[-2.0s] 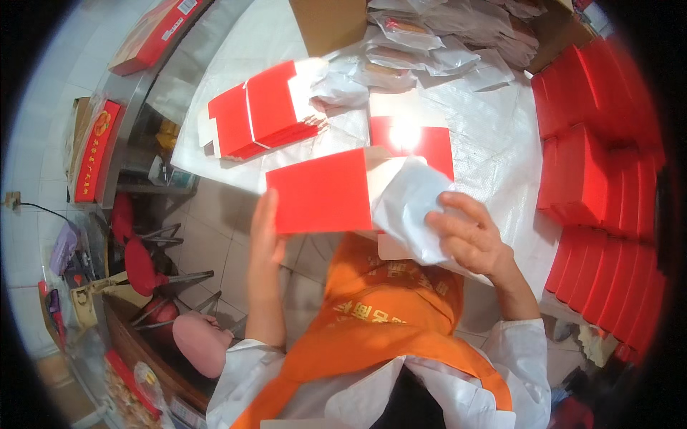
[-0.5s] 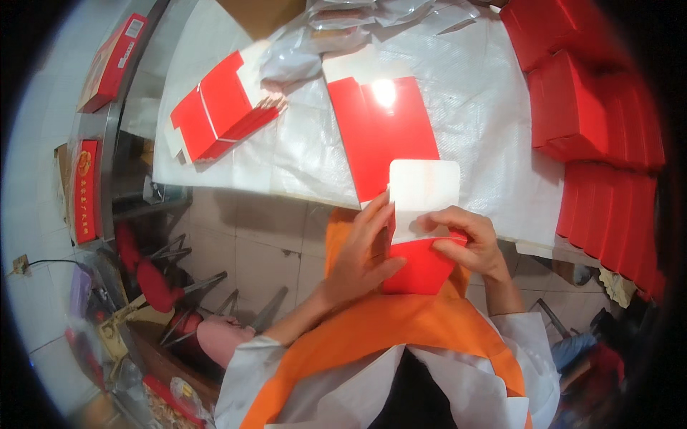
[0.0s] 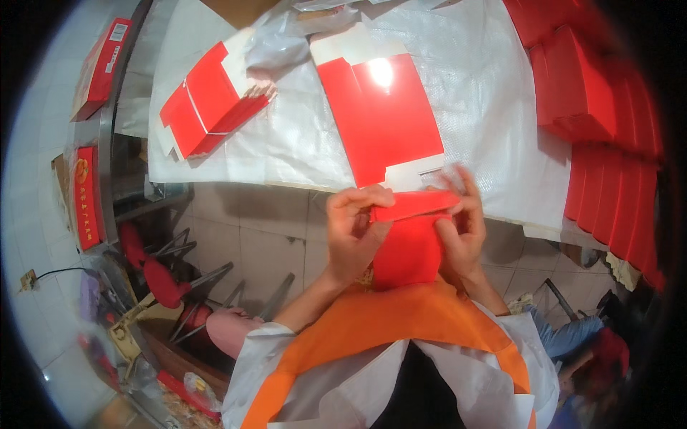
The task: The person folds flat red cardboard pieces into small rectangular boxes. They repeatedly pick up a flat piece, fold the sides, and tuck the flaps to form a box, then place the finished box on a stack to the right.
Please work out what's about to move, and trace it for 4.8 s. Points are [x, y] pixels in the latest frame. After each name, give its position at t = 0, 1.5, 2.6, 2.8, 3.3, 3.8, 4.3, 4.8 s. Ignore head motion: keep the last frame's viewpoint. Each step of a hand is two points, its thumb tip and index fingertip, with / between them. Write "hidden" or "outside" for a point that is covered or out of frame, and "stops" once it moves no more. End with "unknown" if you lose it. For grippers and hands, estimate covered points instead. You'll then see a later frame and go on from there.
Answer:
red cardboard box: [410, 238] [447, 232] hidden hidden hidden hidden hidden hidden
red cardboard box: [381, 113] [381, 113] [381, 113] [379, 107] [370, 102] [437, 143] [420, 146] [427, 208]
left hand: [393, 219]/[380, 208] [410, 200]/[417, 180] [353, 142]/[332, 118] [370, 140]/[340, 113] [343, 113]/[350, 103] [389, 151]/[400, 139] [424, 179]/[407, 154] [424, 244]/[385, 181]
right hand: [437, 218]/[449, 208] [483, 212]/[481, 186] [450, 148]/[452, 116] [402, 170]/[403, 128] [447, 180]/[444, 152] [483, 195]/[447, 170] [416, 218]/[407, 202] [456, 192]/[465, 148]

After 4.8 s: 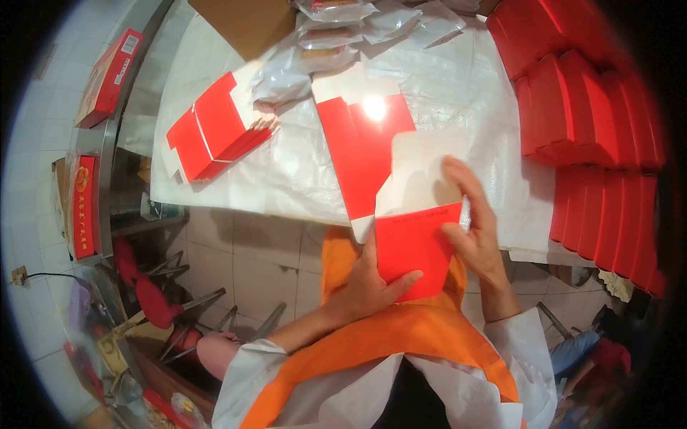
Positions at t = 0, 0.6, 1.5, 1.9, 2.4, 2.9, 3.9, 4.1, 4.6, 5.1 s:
red cardboard box: [416, 238] [396, 254] [396, 254] [388, 258] [329, 195] [314, 171] [350, 166] [395, 187] [409, 267] [408, 273]
wrapped pastry packet: [327, 38] [327, 38] [327, 38] [327, 38] [327, 38] [414, 49] hidden hidden hidden hidden
left hand: [414, 271]/[378, 214] [382, 242]/[373, 228] [379, 233]/[384, 222] [397, 249]/[380, 229] [262, 192]/[259, 180] [251, 187]/[252, 179] [279, 187]/[285, 172] [337, 213]/[332, 189] [390, 250]/[386, 217] [384, 228]/[378, 237]
right hand: [442, 222]/[450, 183] [424, 226]/[439, 201] [420, 226]/[414, 223] [411, 231]/[408, 240] [367, 47]/[358, 35] [461, 31]/[451, 30] [439, 161]/[438, 129] [437, 183]/[445, 148] [430, 248]/[429, 243] [437, 244]/[436, 250]

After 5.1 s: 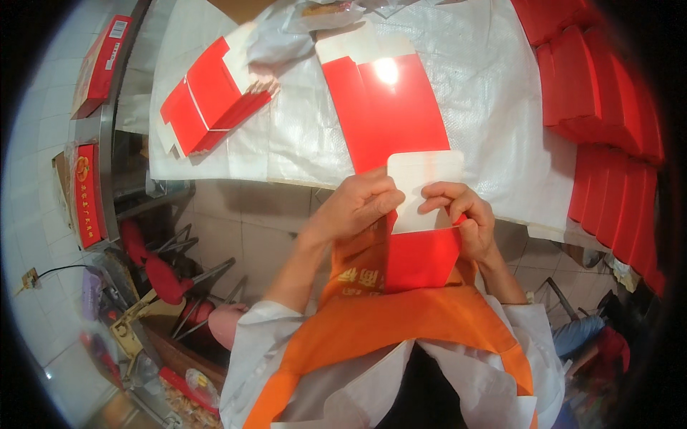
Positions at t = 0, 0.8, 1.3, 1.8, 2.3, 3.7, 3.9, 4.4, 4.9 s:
red cardboard box: [423, 247] [418, 242] [417, 244] [422, 243] [607, 134] hidden hidden hidden hidden
red cardboard box: [384, 107] [384, 107] [384, 107] [384, 107] [384, 107] [384, 107] [384, 107] [392, 100] [390, 86]
left hand: [397, 196]/[391, 205] [405, 233]/[390, 213] [401, 216]/[404, 209] [405, 226]/[405, 216] [419, 193]/[427, 180] [400, 131]/[350, 97] [395, 134]/[344, 100] [373, 109]/[352, 91] [352, 116]/[367, 107]
right hand: [455, 216]/[454, 222] [445, 221]/[458, 207] [448, 209]/[444, 206] [446, 229]/[450, 220] [634, 206]/[627, 190] unknown

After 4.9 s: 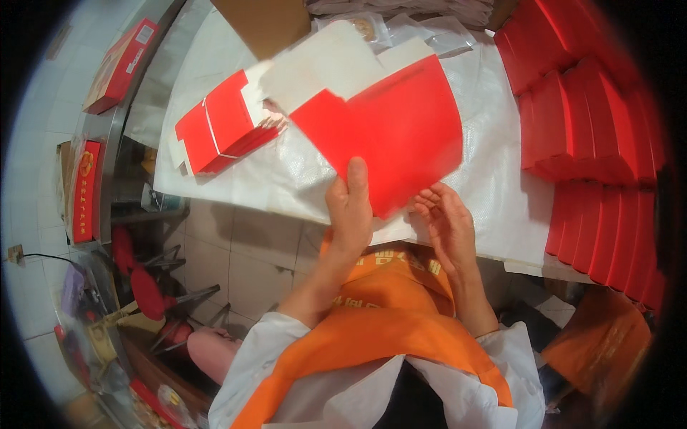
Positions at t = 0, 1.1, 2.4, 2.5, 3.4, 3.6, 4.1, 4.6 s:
red cardboard box: [381, 134] [410, 214] [402, 258] [402, 259] [381, 265] [348, 236] [304, 215] [324, 166]
wrapped pastry packet: [293, 82] [293, 82] [293, 82] [293, 82] [293, 82] [293, 82] [298, 65] [419, 113]
left hand: [348, 158]/[361, 151] [407, 251]/[374, 203] [392, 240]/[390, 225] [391, 238]/[393, 227] [392, 267]/[374, 242] [342, 236]/[326, 198] [246, 219]/[239, 204] [274, 200]/[257, 190]
right hand: [446, 195]/[429, 184] [485, 271]/[485, 247] [423, 237]/[428, 220] [425, 232]/[426, 221] [399, 248]/[398, 242] [356, 152]/[351, 123] [289, 66]/[297, 24] [432, 91]/[418, 93]

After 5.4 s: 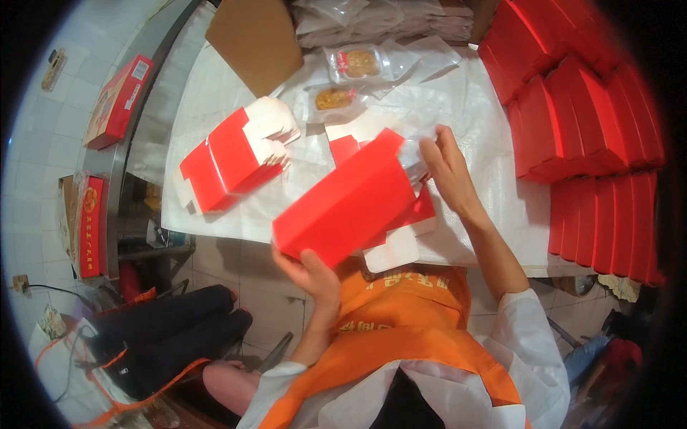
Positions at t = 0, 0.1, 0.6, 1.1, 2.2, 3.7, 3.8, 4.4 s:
red cardboard box: [343, 204] [333, 202] [383, 215] [408, 287] [400, 289] hidden hidden hidden
red cardboard box: [406, 223] [406, 223] [406, 223] [406, 223] [406, 223] [406, 223] [377, 181] [376, 180]
wrapped pastry packet: [414, 157] [389, 150] hidden hidden hidden hidden hidden hidden
left hand: [300, 249]/[278, 234] [284, 244]/[275, 229] [333, 254]/[335, 239] [392, 279]/[388, 249] [389, 267]/[387, 259] [374, 209]/[343, 187] [377, 208]/[345, 186] [341, 191]/[349, 182]
right hand: [421, 141]/[420, 133] [424, 157]/[415, 143] [419, 219]/[428, 190] [433, 263]/[435, 262] [422, 258]/[420, 257] [400, 235]/[403, 198] [396, 236]/[399, 199] [446, 239]/[441, 221]

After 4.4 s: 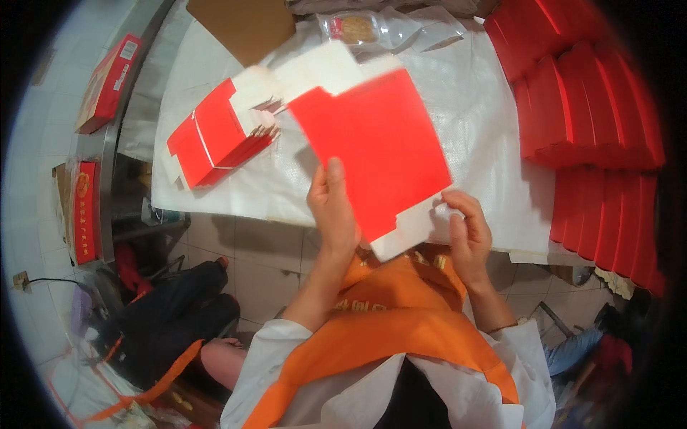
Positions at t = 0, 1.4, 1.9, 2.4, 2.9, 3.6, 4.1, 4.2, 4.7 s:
red cardboard box: [370, 150] [402, 222] [388, 253] [390, 247] [392, 248] [363, 251] [282, 202] [279, 195] [313, 173]
wrapped pastry packet: [328, 68] [328, 68] [328, 68] [328, 68] [328, 68] [328, 68] [311, 69] [309, 68] [412, 93]
left hand: [333, 162]/[343, 152] [403, 258]/[375, 221] [386, 258]/[382, 233] [386, 244]/[378, 226] [379, 234]/[383, 223] [382, 262]/[364, 232] [241, 211]/[239, 202] [238, 210]/[236, 200] [271, 193]/[263, 180]
right hand: [446, 217]/[442, 198] [462, 262]/[467, 224] [416, 247]/[417, 248] [415, 236]/[420, 218] [417, 224]/[414, 220] [399, 246]/[389, 235] [320, 88]/[305, 63] [319, 78]/[305, 52] [428, 86]/[446, 65]

